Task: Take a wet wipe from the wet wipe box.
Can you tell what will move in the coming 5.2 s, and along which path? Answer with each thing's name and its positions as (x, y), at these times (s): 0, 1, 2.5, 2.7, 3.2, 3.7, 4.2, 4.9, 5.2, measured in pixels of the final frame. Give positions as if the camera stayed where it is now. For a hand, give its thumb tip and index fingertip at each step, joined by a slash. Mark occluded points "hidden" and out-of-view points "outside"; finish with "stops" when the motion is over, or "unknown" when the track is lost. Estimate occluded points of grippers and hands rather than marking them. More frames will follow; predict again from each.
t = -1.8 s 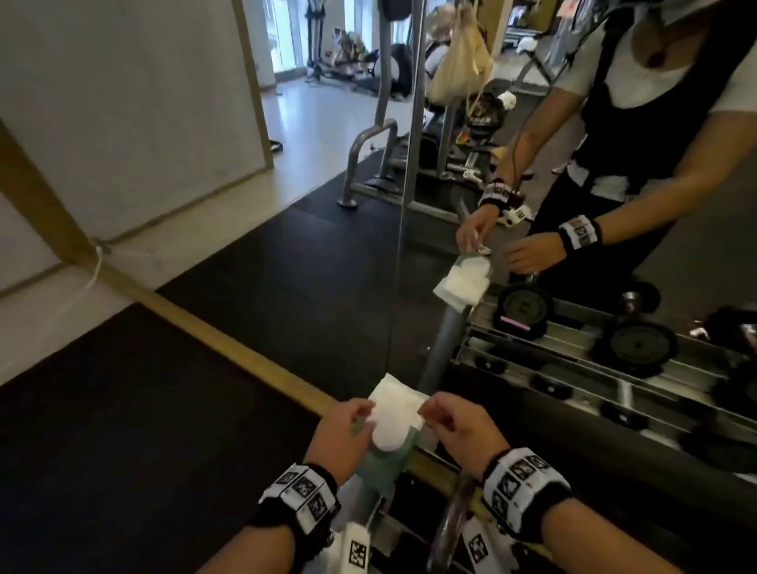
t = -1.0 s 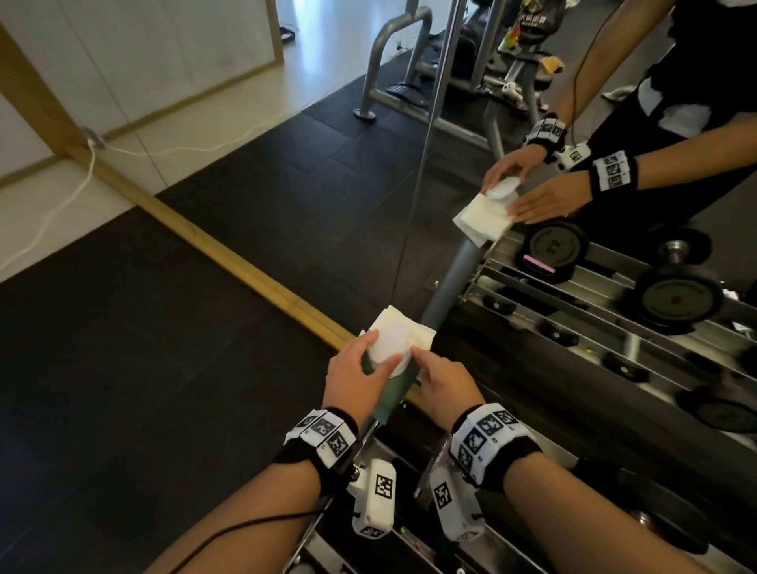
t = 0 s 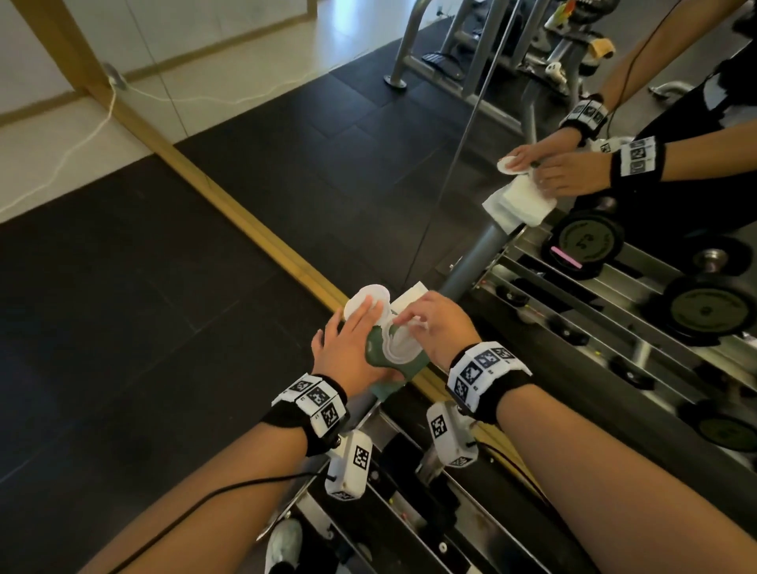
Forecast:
green wet wipe pack with white flip lid: (396, 349) (402, 348) (396, 346) (397, 345) (402, 346) (402, 346) (405, 351) (402, 370) (402, 370)
white wet wipe: hidden hidden hidden hidden (417, 340) (447, 308) (511, 327) (533, 427) (535, 447)
left hand: (404, 373)/(378, 303) (406, 363)/(388, 303) (411, 355)/(391, 304) (413, 357)/(392, 304) (415, 358)/(391, 305) (418, 358)/(391, 305) (409, 338)/(398, 307) (514, 389)/(506, 362) (505, 428)/(500, 429)
right hand: (413, 328)/(395, 327) (437, 349)/(433, 349) (411, 341)/(411, 341) (415, 347)/(414, 344) (426, 332)/(426, 335) (492, 273)/(492, 276) (558, 271)/(561, 270) (587, 350)/(589, 354) (602, 382)/(599, 391)

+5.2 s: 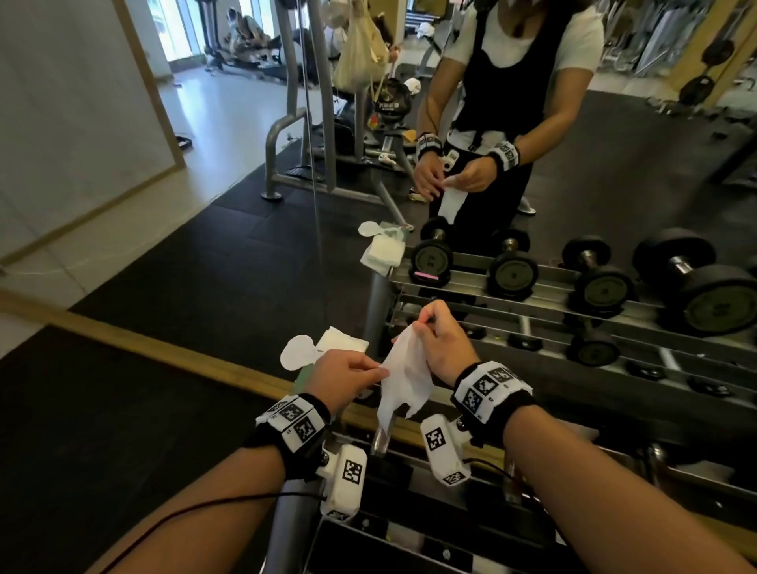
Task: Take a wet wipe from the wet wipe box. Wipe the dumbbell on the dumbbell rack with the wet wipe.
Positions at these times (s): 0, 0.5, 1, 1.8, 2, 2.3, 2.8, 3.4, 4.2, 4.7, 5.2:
white wet wipe: (403, 375) (368, 385) (382, 382) (390, 416) (389, 429) (394, 414) (412, 416) (416, 413) (382, 429) (371, 443) (385, 406)
left hand: (387, 374)/(384, 376) (352, 344)/(354, 348) (349, 359)/(359, 347) (367, 397)/(365, 395) (366, 402)/(362, 407) (381, 398)/(378, 401) (405, 424)/(415, 413) (377, 465)/(373, 441) (375, 467)/(371, 446) (375, 467)/(370, 444) (373, 466)/(360, 441)
right hand: (417, 323)/(417, 328) (389, 379)/(414, 355) (425, 361)/(406, 350) (413, 405)/(416, 404) (411, 412)/(410, 409) (409, 404)/(401, 412) (422, 405)/(411, 409) (413, 393)/(409, 392) (387, 435)/(372, 433) (381, 454)/(367, 457) (395, 415)/(381, 414)

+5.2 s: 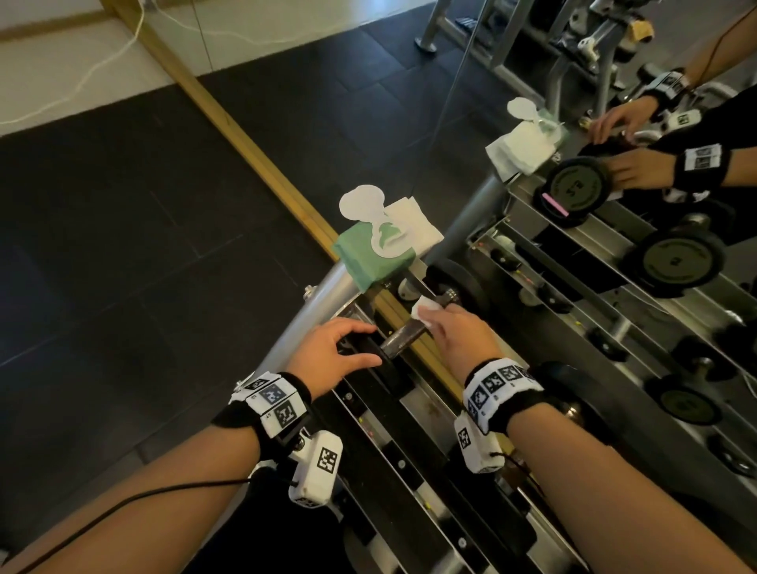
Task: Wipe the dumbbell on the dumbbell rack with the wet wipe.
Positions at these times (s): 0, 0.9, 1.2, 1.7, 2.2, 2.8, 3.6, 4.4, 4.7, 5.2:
white wet wipe: (425, 311) (449, 306) (426, 313) (435, 329) (416, 346) (420, 351) (447, 323) (435, 329) (410, 358) (417, 346)
right hand: (429, 327)/(416, 317) (455, 296)/(441, 282) (430, 329)/(415, 313) (443, 341)/(433, 321) (419, 357)/(406, 337) (430, 354)/(416, 336) (448, 323)/(446, 305) (440, 326)/(437, 307) (418, 361)/(405, 343) (422, 348)/(410, 333)

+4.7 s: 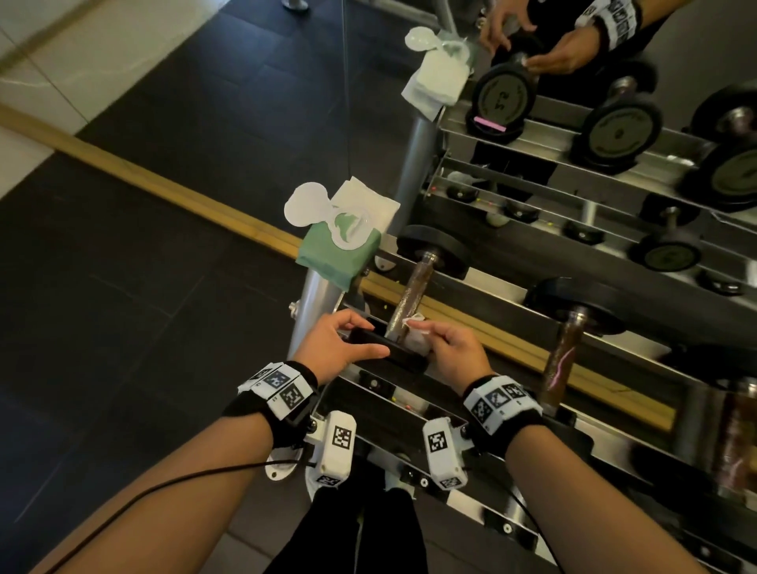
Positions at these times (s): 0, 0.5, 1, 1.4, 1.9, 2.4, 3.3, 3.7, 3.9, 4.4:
white wet wipe: (416, 334) (417, 320) (427, 301) (428, 316) (429, 315) (436, 307) (427, 301) (434, 303) (419, 307) (428, 301)
right hand: (425, 333)/(406, 322) (423, 319)/(406, 312) (411, 300)/(425, 303) (434, 302)/(437, 304) (427, 308)/(423, 300) (437, 295)/(427, 284) (428, 295)/(428, 280) (440, 297)/(435, 280) (425, 300)/(415, 284) (427, 296)/(431, 284)

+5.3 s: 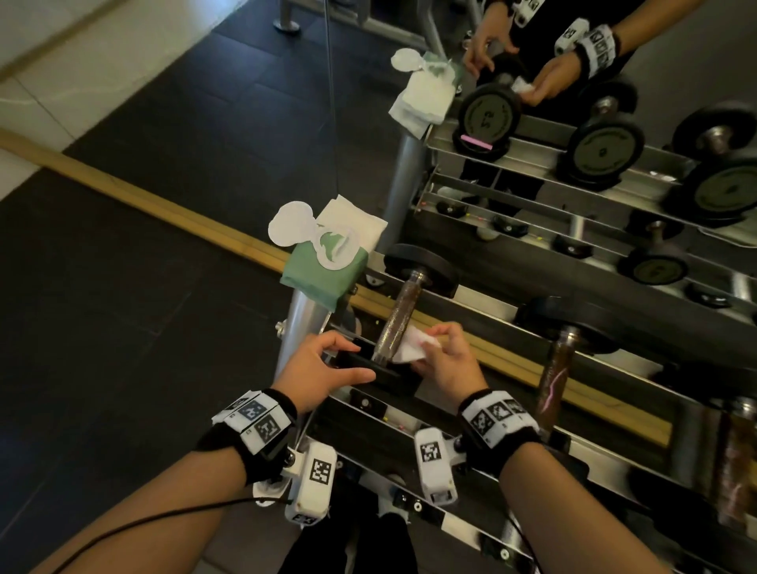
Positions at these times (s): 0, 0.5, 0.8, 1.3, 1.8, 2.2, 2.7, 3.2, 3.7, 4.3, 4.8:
white wet wipe: (414, 344) (400, 345) (406, 347) (408, 344) (376, 290) (391, 300) (391, 319) (400, 291) (405, 285) (410, 276) (395, 318)
left hand: (376, 377)/(364, 352) (377, 378)/(364, 354) (390, 347)/(381, 304) (389, 338)/(402, 322) (379, 276)/(392, 261) (394, 300)/(408, 289) (385, 326)/(405, 320) (395, 314)/(414, 299) (403, 301)/(419, 286) (401, 283)/(415, 278) (379, 313)/(399, 321)
right hand: (422, 338)/(424, 333) (408, 345)/(410, 347) (432, 335)/(432, 332) (429, 324)/(431, 318) (401, 405)/(405, 370) (409, 397)/(409, 373) stops

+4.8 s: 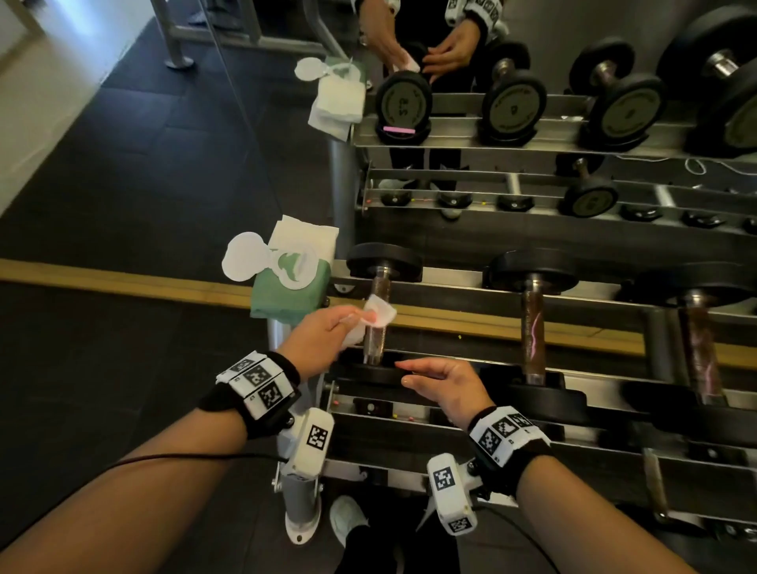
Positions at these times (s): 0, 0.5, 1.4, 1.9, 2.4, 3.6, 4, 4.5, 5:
white wet wipe: (373, 316) (376, 295) (356, 337) (361, 330) (357, 339) (370, 310) (368, 293) (380, 338) (451, 334)
left hand: (355, 316)/(376, 317) (375, 314)/(389, 295) (351, 334)/(360, 327) (353, 332)/(373, 313) (356, 329)/(371, 319) (369, 327)/(391, 313) (367, 305)/(383, 286) (364, 337)/(383, 324) (446, 319)/(447, 300)
right hand: (404, 382)/(398, 363) (403, 382)/(398, 364) (403, 383)/(397, 364) (401, 384)/(397, 364) (403, 383)/(398, 364) (403, 382)/(398, 364) (407, 384)/(401, 365) (409, 380)/(401, 366) (554, 389)/(550, 359)

